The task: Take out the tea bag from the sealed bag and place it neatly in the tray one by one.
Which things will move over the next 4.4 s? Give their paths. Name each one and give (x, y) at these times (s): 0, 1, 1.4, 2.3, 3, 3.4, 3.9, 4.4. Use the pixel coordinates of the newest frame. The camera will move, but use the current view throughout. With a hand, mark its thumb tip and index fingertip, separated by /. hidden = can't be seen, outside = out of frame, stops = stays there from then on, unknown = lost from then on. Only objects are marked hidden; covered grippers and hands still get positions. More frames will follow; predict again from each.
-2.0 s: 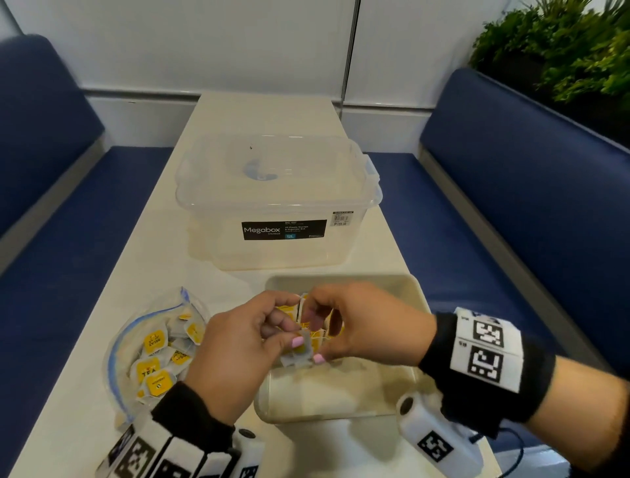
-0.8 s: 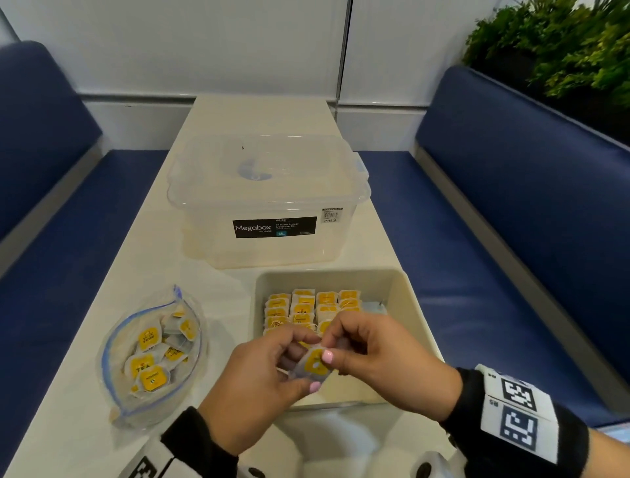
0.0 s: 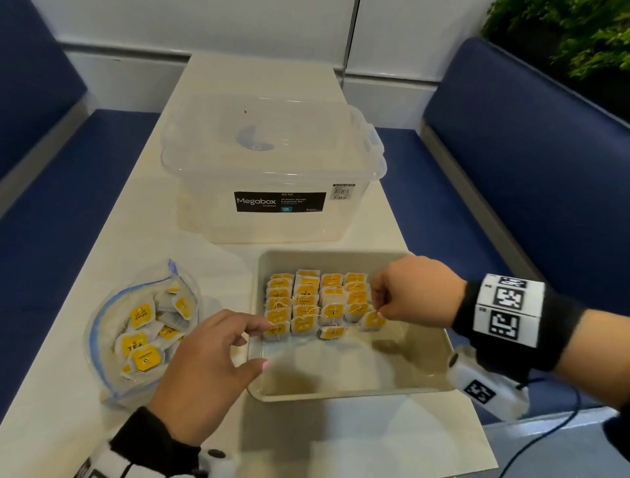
tea bag with yellow tag: (372, 319) (356, 317) stops
tea bag with yellow tag: hidden hidden hidden hidden (150, 297) (188, 284) (209, 258) (205, 243)
left hand: (268, 369)/(275, 336) (208, 332)/(214, 315) (122, 375)/(121, 332) (107, 377)/(99, 329) (160, 316)/(146, 287) (185, 269)/(195, 274) (206, 256)/(209, 249) (189, 233)/(212, 232)
right hand: (381, 303)/(375, 308) (359, 295)/(358, 291) (155, 315)/(157, 310) (124, 336)/(133, 334) (145, 276)/(147, 275) (182, 248)/(186, 252) (217, 280)/(239, 256) (224, 274)/(236, 227)

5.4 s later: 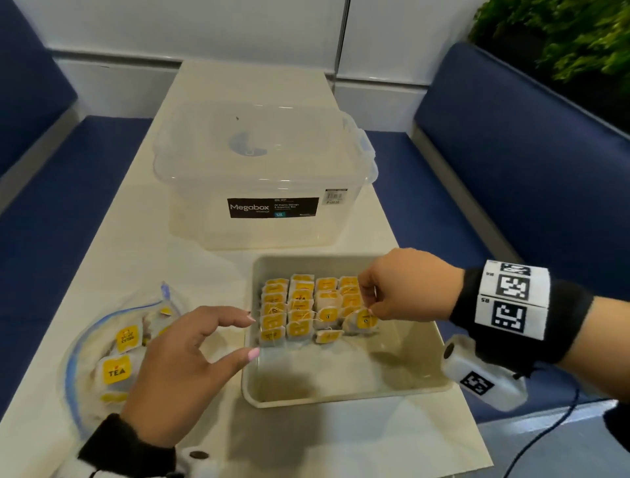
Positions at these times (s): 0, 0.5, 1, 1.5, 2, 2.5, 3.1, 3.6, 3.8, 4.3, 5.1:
tea bag with yellow tag: (362, 320) (357, 333) stops
tea bag with yellow tag: hidden hidden hidden hidden hidden hidden (68, 363) (13, 377) (43, 378) (44, 379) (55, 337)
tea bag with yellow tag: hidden hidden hidden hidden hidden hidden hidden hidden hidden (115, 352) (111, 325)
left hand: (267, 360)/(257, 330) (269, 371)/(259, 332) (262, 365)/(260, 330) (108, 369)/(97, 347) (78, 434)/(50, 367) (73, 429)/(39, 363) (25, 395)/(10, 354) (28, 378)/(30, 351) (50, 389)/(48, 354) (46, 395)/(48, 350) (85, 355)/(76, 296)
right hand: (369, 300)/(368, 305) (363, 310)/(363, 320) (363, 315)/(360, 317) (200, 315)/(213, 310) (106, 392)/(114, 357) (107, 385)/(110, 382) (77, 343)/(92, 348) (97, 331)/(88, 345) (146, 350)/(133, 351) (119, 335)/(133, 350) (161, 293)/(95, 277)

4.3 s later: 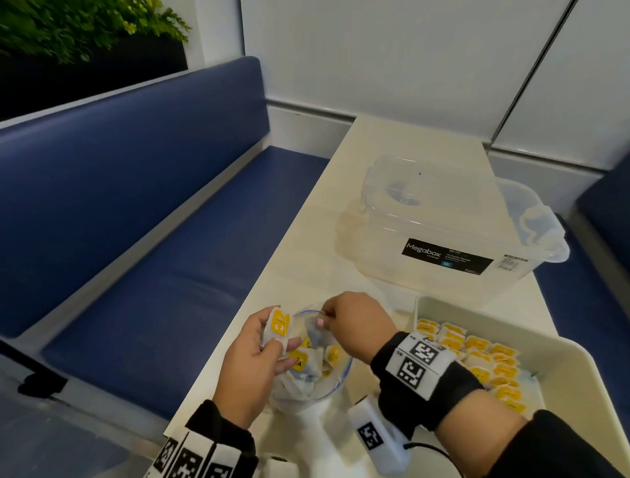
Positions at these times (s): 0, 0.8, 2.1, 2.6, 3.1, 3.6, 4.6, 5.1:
tea bag with yellow tag: (279, 327) (322, 301) (416, 368) (442, 370) (443, 369) (511, 341) (556, 336) (559, 316)
tea bag with yellow tag: (315, 328) (356, 306) (540, 368) (538, 367) (536, 364) stops
left hand: (276, 339)/(286, 308) (344, 321)/(333, 279) (426, 366)/(429, 358) (477, 409)/(445, 370) (482, 408)/(447, 364) (513, 343)/(520, 333) (566, 348)/(569, 343) (567, 337)/(558, 331)
right hand: (319, 316)/(326, 332) (392, 297)/(373, 271) (568, 351)/(561, 355) (555, 350)/(563, 355) (568, 345)/(558, 349) (521, 335)/(517, 327) (558, 319)/(551, 302) (585, 321)/(590, 300)

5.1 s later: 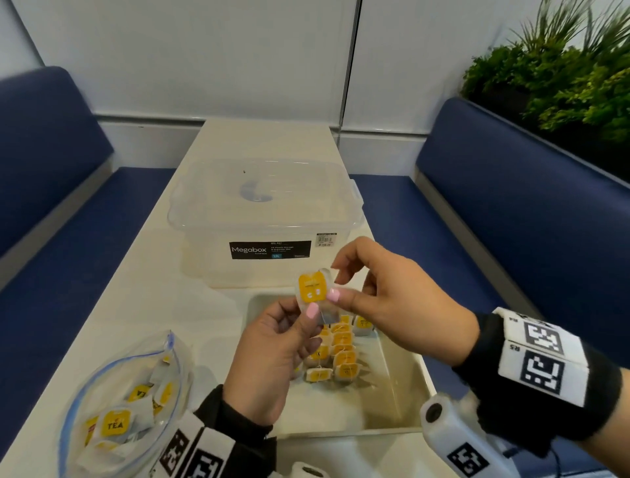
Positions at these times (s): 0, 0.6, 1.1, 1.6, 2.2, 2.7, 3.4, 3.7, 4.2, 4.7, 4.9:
tea bag with yellow tag: (314, 290) (360, 316) (369, 331) (362, 332) stops
tea bag with yellow Lipton tag: hidden hidden hidden hidden hidden hidden (92, 419) (74, 385) (92, 368) (96, 347) (101, 352)
tea bag with yellow TEA tag: (115, 424) (115, 424) (115, 424) (115, 424) (115, 424) (115, 424) (97, 409) (87, 401) (82, 356) (77, 368) (81, 366)
left hand: (315, 310)/(319, 303) (326, 343)/(314, 315) (263, 395)/(258, 365) (263, 402)/(257, 371) (247, 394)/(247, 374) (78, 441)/(48, 413) (70, 440)/(53, 401) (13, 395)/(19, 360) (67, 360)/(96, 340) (85, 360)/(102, 341) (116, 356)/(96, 340)
right hand: (322, 291)/(329, 269) (360, 300)/(359, 302) (370, 307)/(370, 315) (360, 308)/(366, 314) (360, 300)/(358, 304) (131, 386)/(127, 382) (107, 408)/(110, 403) (92, 380)/(104, 373) (101, 386)/(96, 350) (119, 358)/(116, 323) (106, 371)/(110, 338)

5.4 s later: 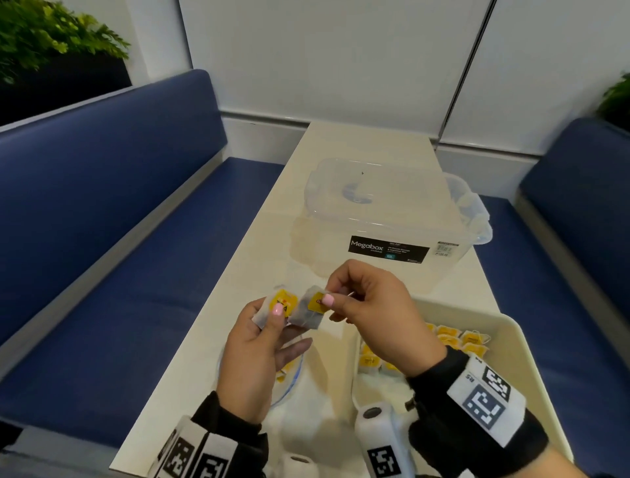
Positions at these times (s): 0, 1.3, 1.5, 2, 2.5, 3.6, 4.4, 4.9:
tea bag with yellow Lipton tag: (313, 306) (494, 347) (489, 356) (476, 356) stops
tea bag with yellow TEA tag: (281, 305) (363, 324) (355, 327) (351, 328) (391, 319) (491, 362) (477, 366) (477, 366)
left hand: (278, 300)/(289, 295) (377, 342)/(357, 316) (364, 323)/(352, 319) (350, 330)/(355, 330) (407, 330)/(387, 316) (354, 382)/(368, 359) (356, 387)/(365, 360) (320, 354)/(320, 330)
right hand: (319, 296)/(328, 298) (499, 329)/(493, 332) (493, 331)/(494, 340) (480, 333)/(488, 339) (440, 310)/(443, 311) (500, 344)/(494, 350) (480, 344)/(489, 350) (415, 316)/(422, 311)

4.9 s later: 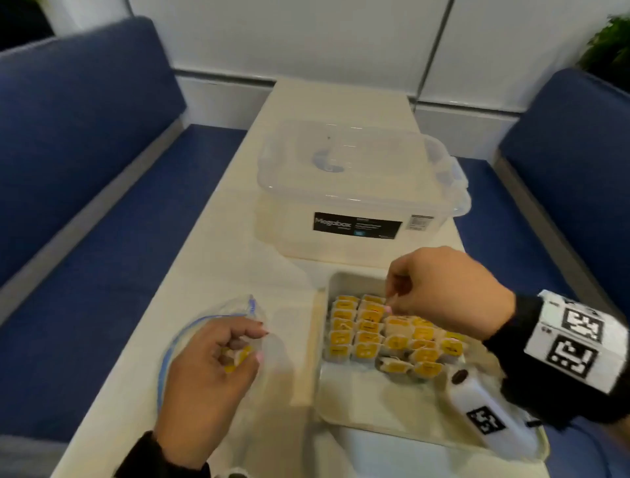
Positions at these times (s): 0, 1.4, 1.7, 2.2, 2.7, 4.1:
tea bag with yellow tag: hidden (188, 336) (188, 333) (238, 325) (430, 307) (458, 359)
left hand: (271, 359)/(267, 333) (171, 353)/(165, 324) (193, 351)/(172, 322) (250, 338)/(243, 328) (308, 375)/(312, 340) (319, 403)/(324, 366)
right hand: (381, 305)/(389, 300) (184, 334)/(191, 328) (187, 322)/(181, 319) (244, 311)/(239, 308) (435, 301)/(437, 297) (461, 341)/(468, 342)

